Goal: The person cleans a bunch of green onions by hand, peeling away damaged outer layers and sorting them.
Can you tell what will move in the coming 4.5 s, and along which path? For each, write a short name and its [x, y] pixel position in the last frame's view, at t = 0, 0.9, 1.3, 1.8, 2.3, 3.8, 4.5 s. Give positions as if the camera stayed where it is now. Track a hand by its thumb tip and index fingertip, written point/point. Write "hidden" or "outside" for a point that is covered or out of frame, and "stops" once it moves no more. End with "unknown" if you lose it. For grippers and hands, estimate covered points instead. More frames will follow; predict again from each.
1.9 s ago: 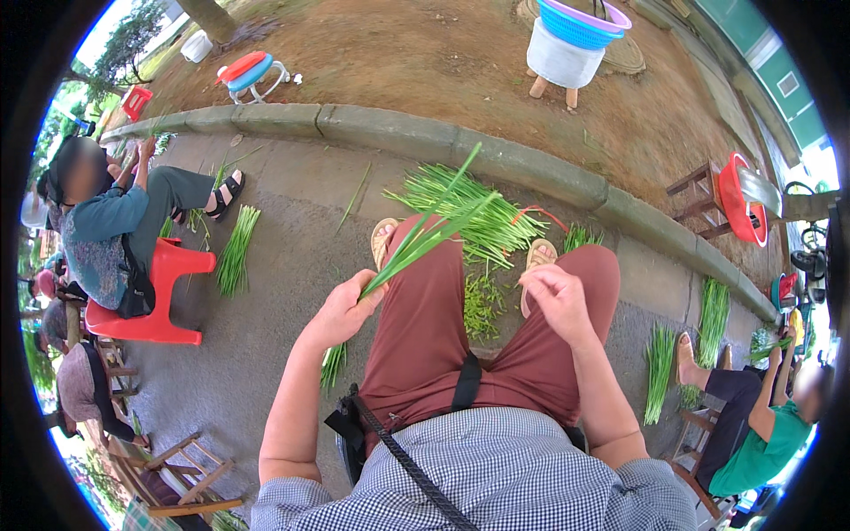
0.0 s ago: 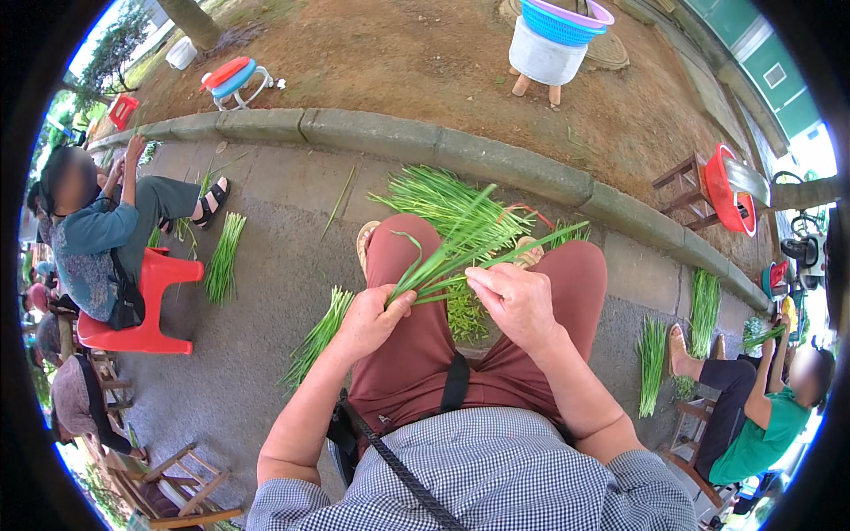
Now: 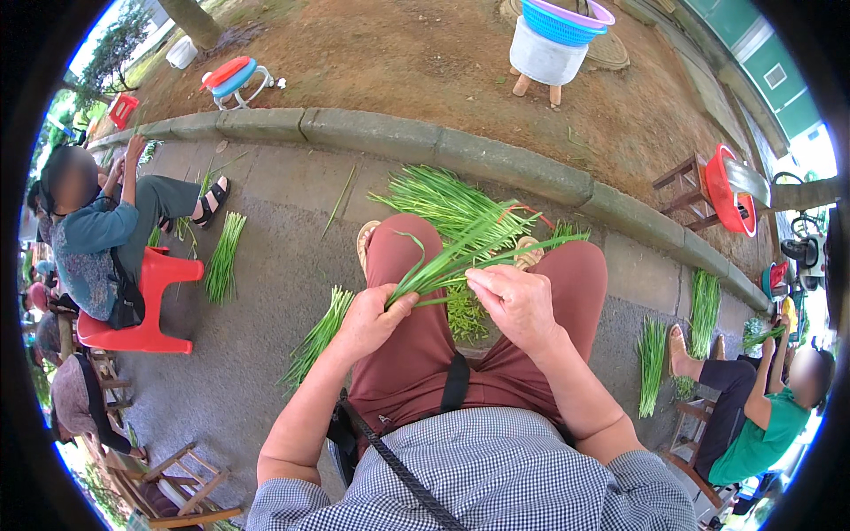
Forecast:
small bunch of green onions: [436, 269] [425, 266] [424, 265] [426, 266] [425, 264] [447, 271] [378, 249]
left hand: [411, 293]/[403, 310] [416, 290]/[405, 312] [414, 296]/[406, 310] [415, 297]/[410, 310] [419, 286]/[409, 311] [420, 299]/[412, 304] [367, 269]/[370, 289]
right hand: [476, 283]/[473, 275] [493, 264]/[491, 267] [493, 291]/[489, 283] [458, 297]/[457, 290] [454, 301]/[455, 298] [460, 306]/[464, 304] [489, 267]/[485, 265]

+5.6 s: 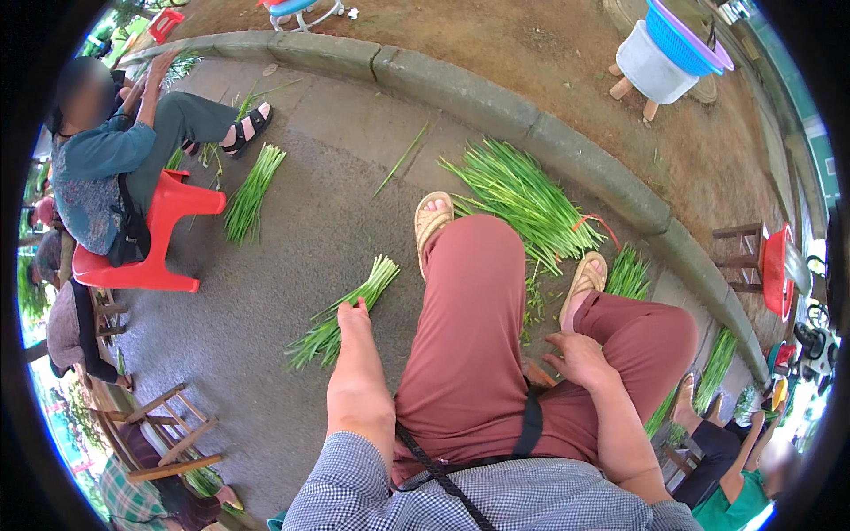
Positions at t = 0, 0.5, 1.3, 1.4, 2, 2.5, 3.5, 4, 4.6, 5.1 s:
handful of green onions: hidden hidden hidden hidden [556, 229] [556, 229] [547, 224] [547, 220] [597, 190] [795, 152]
left hand: [342, 298]/[345, 296] [319, 254]/[329, 255] [775, 452]/[768, 429] [798, 327]/[790, 319] [576, 196]/[567, 184] [571, 199]/[567, 180] [567, 211]/[569, 186] [564, 202]/[566, 177] [555, 158]/[545, 140] [602, 178]/[584, 181]
right hand: [549, 357]/[551, 340] [543, 356]/[547, 338] [549, 263]/[551, 262] [561, 270]/[563, 273] [541, 282]/[545, 272] [536, 267]/[540, 261] [523, 264]/[530, 250] [523, 264]/[528, 259] [550, 238]/[560, 240] [658, 177]/[639, 176]

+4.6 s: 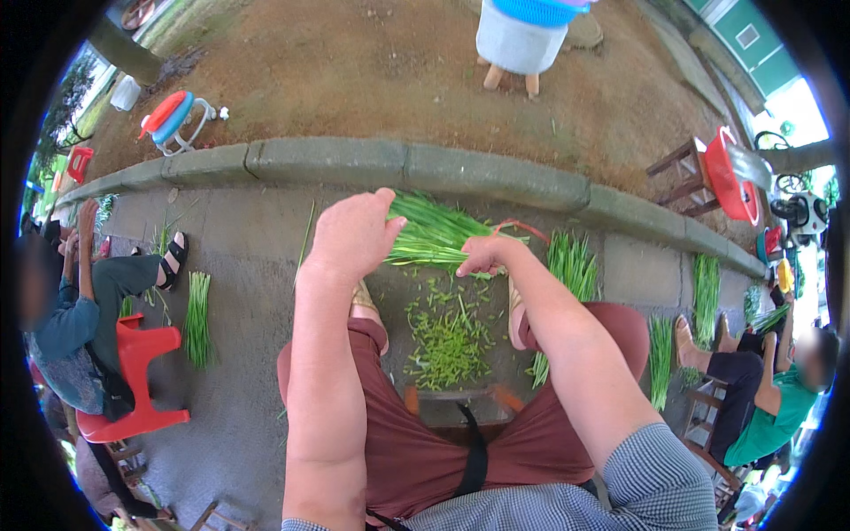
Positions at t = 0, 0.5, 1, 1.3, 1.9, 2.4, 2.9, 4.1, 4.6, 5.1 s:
handful of green onions: [432, 251] [583, 132] [639, 181] [619, 190] [664, 177] [667, 174] [664, 168] [617, 167] [638, 163] [623, 165]
left hand: [397, 222]/[383, 205] [446, 223]/[437, 230] [398, 189]/[440, 176] [402, 183]/[445, 175] [471, 206]/[481, 201] [432, 199]/[432, 195] [411, 146]/[409, 132] [447, 176]/[445, 162] [380, 157]/[356, 137] [441, 244]/[454, 207]
right hand: [460, 274]/[472, 270] [506, 195]/[482, 205] [488, 187]/[482, 182] [478, 191]/[474, 187] [506, 183]/[498, 175] [552, 145]/[534, 152] [546, 139]/[531, 147] [506, 150]/[489, 160] [530, 143]/[518, 148] [522, 145]/[513, 147]

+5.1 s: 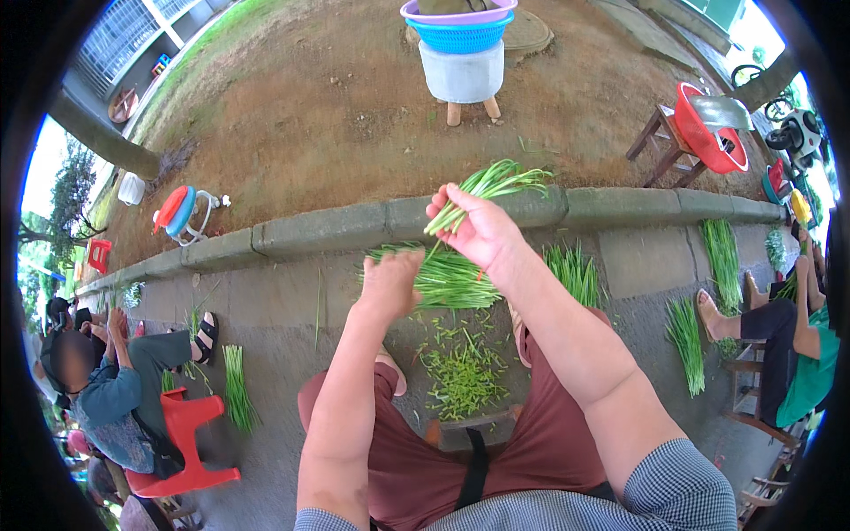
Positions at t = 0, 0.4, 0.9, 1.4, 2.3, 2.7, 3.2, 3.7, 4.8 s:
handful of green onions: [475, 191] [477, 190] [431, 230] [409, 226] [368, 247] [320, 239] [333, 240] [318, 248] [345, 225]
left hand: [412, 288]/[417, 253] [397, 264]/[405, 239] [349, 232]/[354, 209] [346, 218]/[409, 227] [367, 227]/[384, 227] [329, 223]/[340, 213] [340, 224]/[350, 214] [327, 227]/[334, 222] [334, 221]/[379, 215]
right hand: [449, 185]/[441, 189] [447, 182]/[439, 189] [400, 235]/[393, 243] [399, 255]/[400, 264] [399, 243]/[389, 284] [407, 235]/[397, 240] [404, 249]/[403, 251] [432, 213]/[407, 221] [402, 246]/[398, 265]

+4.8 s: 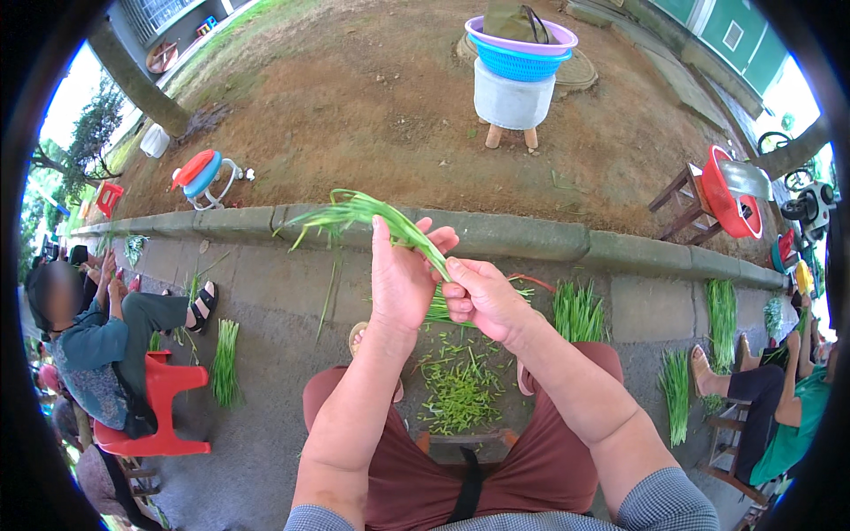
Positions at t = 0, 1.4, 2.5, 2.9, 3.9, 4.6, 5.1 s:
handful of green onions: [396, 226] [434, 227] [322, 184] [383, 197] [425, 209] [394, 199] [377, 191]
left hand: [385, 220]/[429, 224] [441, 245]/[446, 245] [335, 219]/[339, 222] [390, 233]/[390, 237] [419, 234]/[422, 246] [399, 227]/[394, 242] [385, 222]/[385, 235]
right hand: [449, 258]/[441, 276] [473, 233]/[474, 220] [475, 322]/[478, 318] [453, 256]/[447, 250] [445, 273]/[446, 271] [465, 252]/[460, 253] [435, 353]/[430, 351]

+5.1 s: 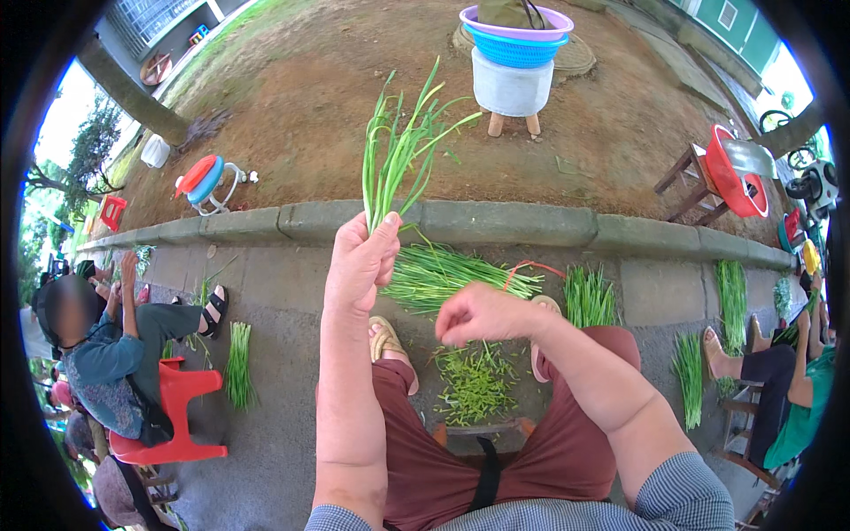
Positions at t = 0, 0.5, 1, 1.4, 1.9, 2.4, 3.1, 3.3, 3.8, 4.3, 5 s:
handful of green onions: [385, 183] [420, 203] [356, 316] [318, 388] [318, 384] [324, 372] [362, 365] [370, 368] [359, 372] [324, 382] [344, 378]
left hand: [394, 213]/[395, 226] [421, 237]/[419, 250] [376, 361]/[379, 366] [344, 418]/[351, 426] [350, 425]/[354, 430] [364, 417]/[363, 423] [389, 413]/[387, 419] [387, 413]/[391, 418] [382, 417]/[382, 424] [354, 425]/[357, 431] [371, 422]/[373, 430]
right hand: [450, 342]/[445, 340] [463, 248]/[444, 251] [487, 371]/[484, 372] [522, 378]/[519, 380] [527, 365]/[524, 365] [525, 326]/[523, 330] [444, 430]/[427, 400] [448, 424]/[434, 395] [458, 427]/[458, 424] [499, 386]/[494, 382] [503, 342]/[503, 348]

